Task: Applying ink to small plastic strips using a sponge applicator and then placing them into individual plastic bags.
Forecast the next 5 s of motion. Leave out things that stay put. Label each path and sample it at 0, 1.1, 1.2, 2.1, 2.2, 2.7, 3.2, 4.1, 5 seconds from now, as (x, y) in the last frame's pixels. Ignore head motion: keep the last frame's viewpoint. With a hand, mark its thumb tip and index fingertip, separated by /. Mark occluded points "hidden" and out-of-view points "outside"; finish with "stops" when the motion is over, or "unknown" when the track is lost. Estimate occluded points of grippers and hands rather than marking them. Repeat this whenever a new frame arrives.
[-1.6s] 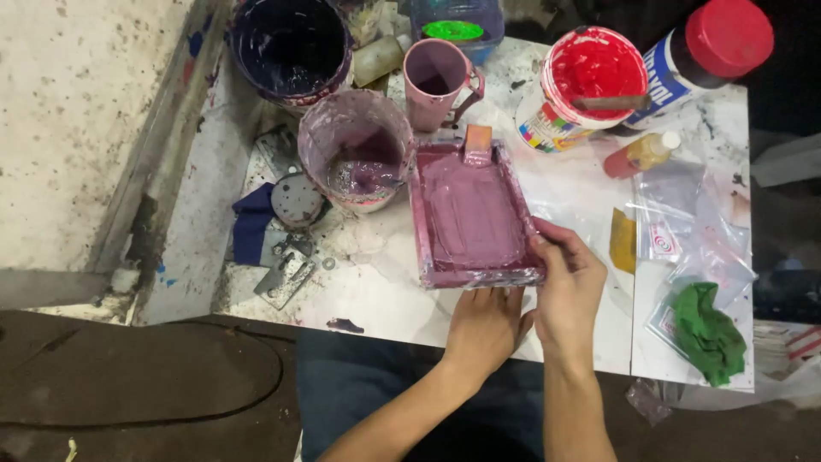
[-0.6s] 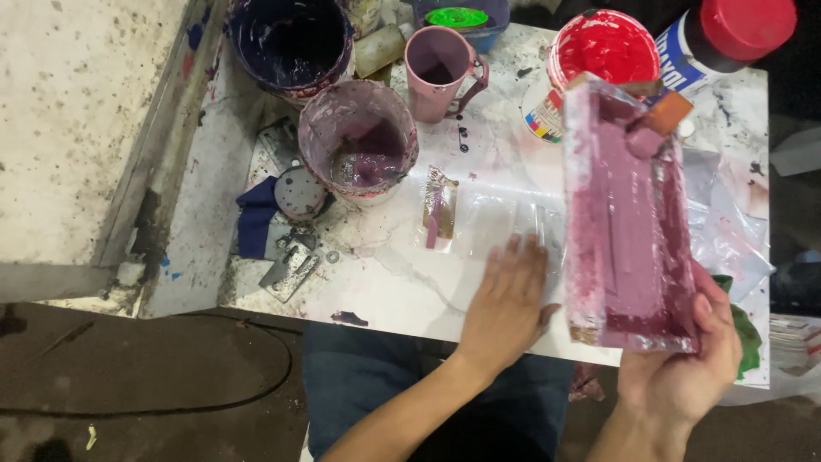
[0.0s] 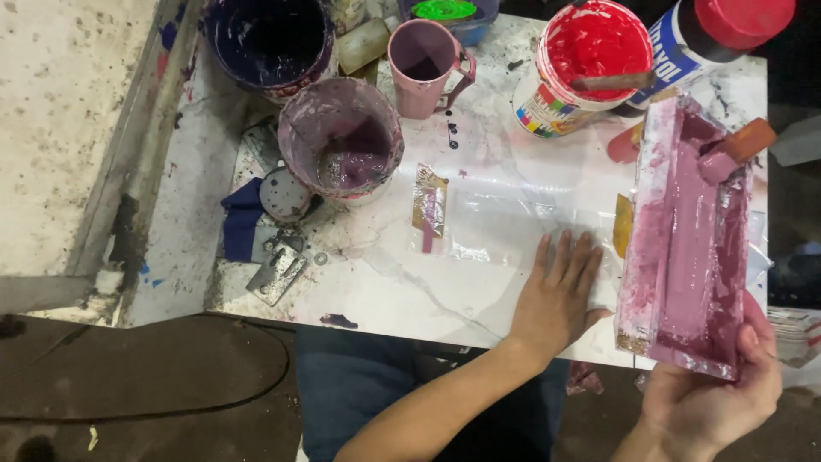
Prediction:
pink ink-stained screen printing frame: (686, 237) (490, 241) (484, 238) (480, 234) (481, 233) (479, 230) (479, 231) (482, 232) (475, 226)
small orange sponge applicator: (736, 149) (515, 172) (509, 170) (505, 167) (505, 167) (505, 167) (505, 167) (510, 174) (486, 261)
left hand: (612, 311)/(600, 247) (410, 243)/(412, 216) (411, 243)/(412, 216) (456, 326)/(423, 233) (461, 341)/(425, 243) (452, 312)/(426, 245) (452, 312)/(426, 243) (501, 317)/(435, 236) (499, 314)/(432, 234)
right hand: (751, 339)/(750, 305) (538, 293)/(546, 273) (533, 289)/(540, 268) (525, 280)/(535, 259) (524, 280)/(536, 258) (522, 279)/(532, 257) (520, 280)/(532, 259) (510, 181)/(511, 165) (512, 285)/(482, 252)

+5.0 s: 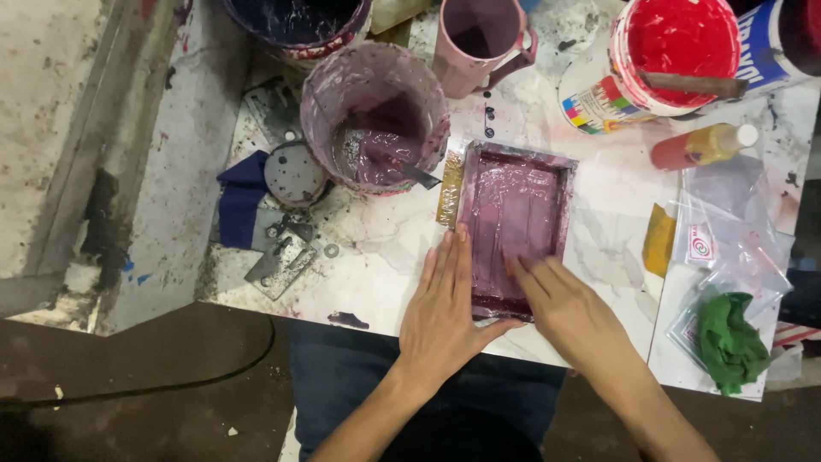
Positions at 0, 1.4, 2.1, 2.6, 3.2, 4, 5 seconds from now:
small orange sponge applicator: (512, 266) (509, 285) (506, 290) (527, 247) (511, 251) (507, 296) (534, 207)
right hand: (538, 295)/(513, 258) (528, 306)/(505, 284) (519, 304)/(501, 294) (539, 264)/(524, 253) (522, 266)/(504, 256) (525, 323)/(503, 293) (539, 218)/(535, 214)

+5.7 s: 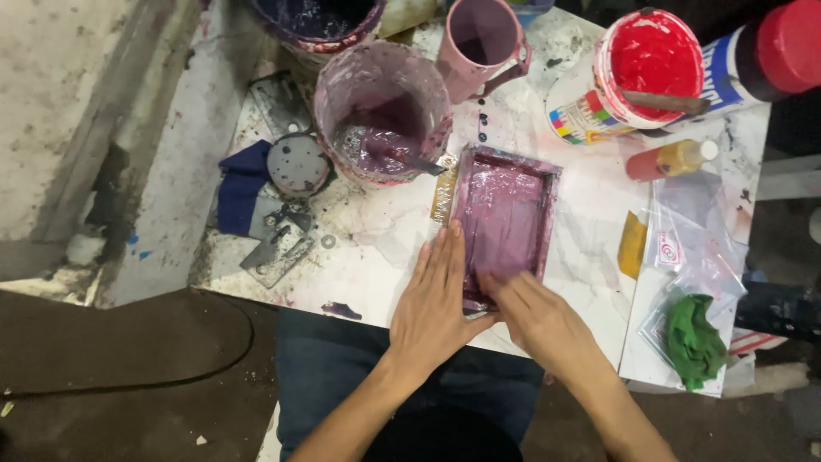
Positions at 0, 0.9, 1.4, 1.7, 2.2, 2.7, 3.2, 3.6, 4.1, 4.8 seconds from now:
small orange sponge applicator: (488, 281) (503, 248) (503, 285) (519, 202) (509, 284) (497, 259) (526, 222) (528, 202) (511, 273) (531, 248)
right hand: (496, 297)/(493, 305) (517, 259)/(505, 251) (515, 292)/(509, 295) (524, 213)/(519, 205) (513, 293)/(509, 286) (483, 305)/(504, 285) (533, 235)/(527, 235) (524, 210)/(524, 210) (519, 287)/(516, 285) (535, 257)/(522, 247)

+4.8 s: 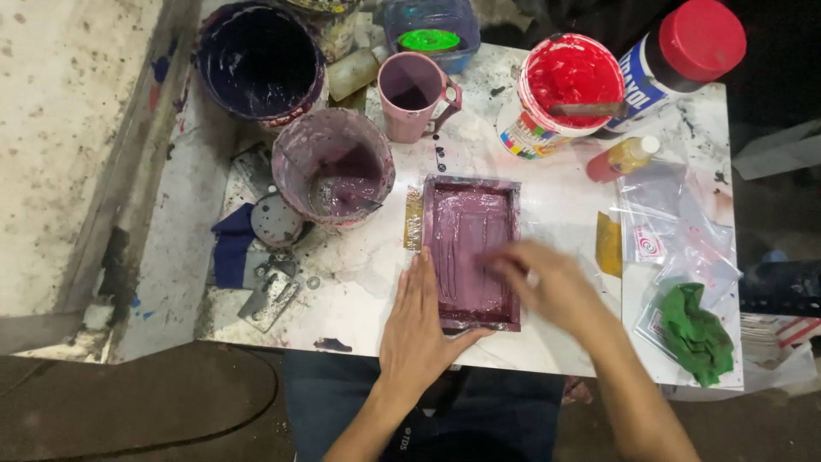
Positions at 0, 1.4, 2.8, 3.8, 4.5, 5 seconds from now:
pink ink-stained screen printing frame: (471, 254) (469, 256) (489, 260) (589, 264) (574, 263) (526, 256)
small orange sponge applicator: (490, 261) (494, 194) (513, 191) (629, 208) (613, 206) (553, 195)
left hand: (493, 335)/(427, 257) (417, 264)/(412, 227) (414, 264)/(409, 227) (391, 260)/(394, 222) (385, 264)/(394, 226) (392, 261)/(398, 231)
right hand: (495, 268)/(481, 260) (505, 295)/(518, 280) (521, 297)/(524, 282) (616, 313)/(623, 304) (604, 311)/(612, 302) (567, 294)/(575, 283)

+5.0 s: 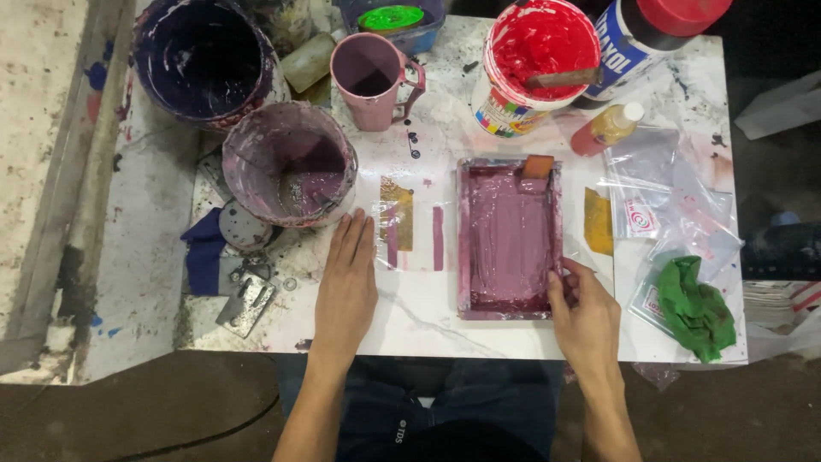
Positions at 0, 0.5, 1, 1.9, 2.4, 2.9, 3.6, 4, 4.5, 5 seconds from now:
small orange sponge applicator: (535, 172) (528, 166) (528, 166) (528, 166) (525, 160) (523, 188) (530, 228) (514, 233) (507, 190) (518, 243)
left hand: (369, 254)/(372, 222) (371, 255)/(378, 221) (370, 255)/(379, 220) (368, 255)/(375, 218) (526, 318)/(458, 255) (520, 308)/(457, 253) stops
right hand: (556, 275)/(564, 263) (549, 266)/(559, 256) (549, 265)/(558, 254) (579, 255)/(589, 236) (532, 166)/(526, 144) (530, 200)/(527, 189) (533, 239)/(534, 228) (538, 259)/(508, 227) (512, 202)/(506, 190) (530, 258)/(516, 243)

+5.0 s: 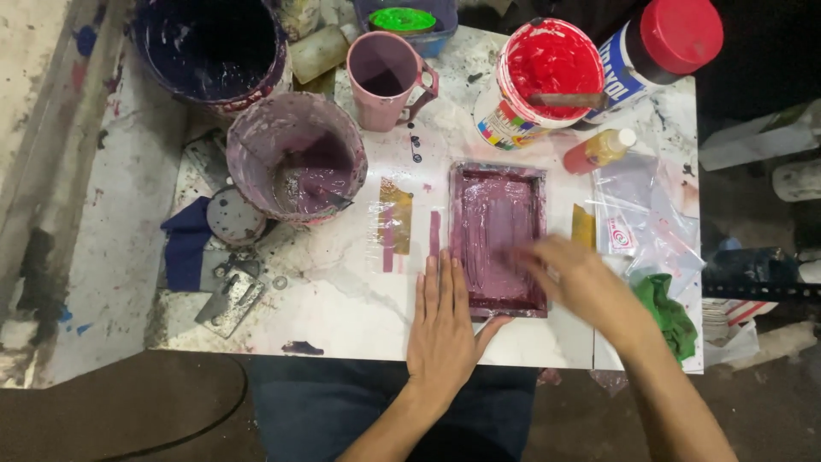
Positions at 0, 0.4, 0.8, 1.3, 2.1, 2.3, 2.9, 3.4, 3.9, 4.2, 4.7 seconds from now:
small orange sponge applicator: (511, 255) (495, 260) (517, 206) (490, 217) (503, 208) (504, 228) (502, 232) (516, 221) (505, 293) (510, 210) (524, 248)
right hand: (524, 271)/(512, 255) (518, 288)/(490, 258) (528, 220)/(519, 201) (496, 229)/(487, 214) (513, 224)/(504, 207) (516, 244)/(508, 226) (532, 259)/(497, 231) (522, 236)/(514, 218) (520, 320)/(501, 295) (519, 222)/(514, 208) (533, 265)/(524, 246)

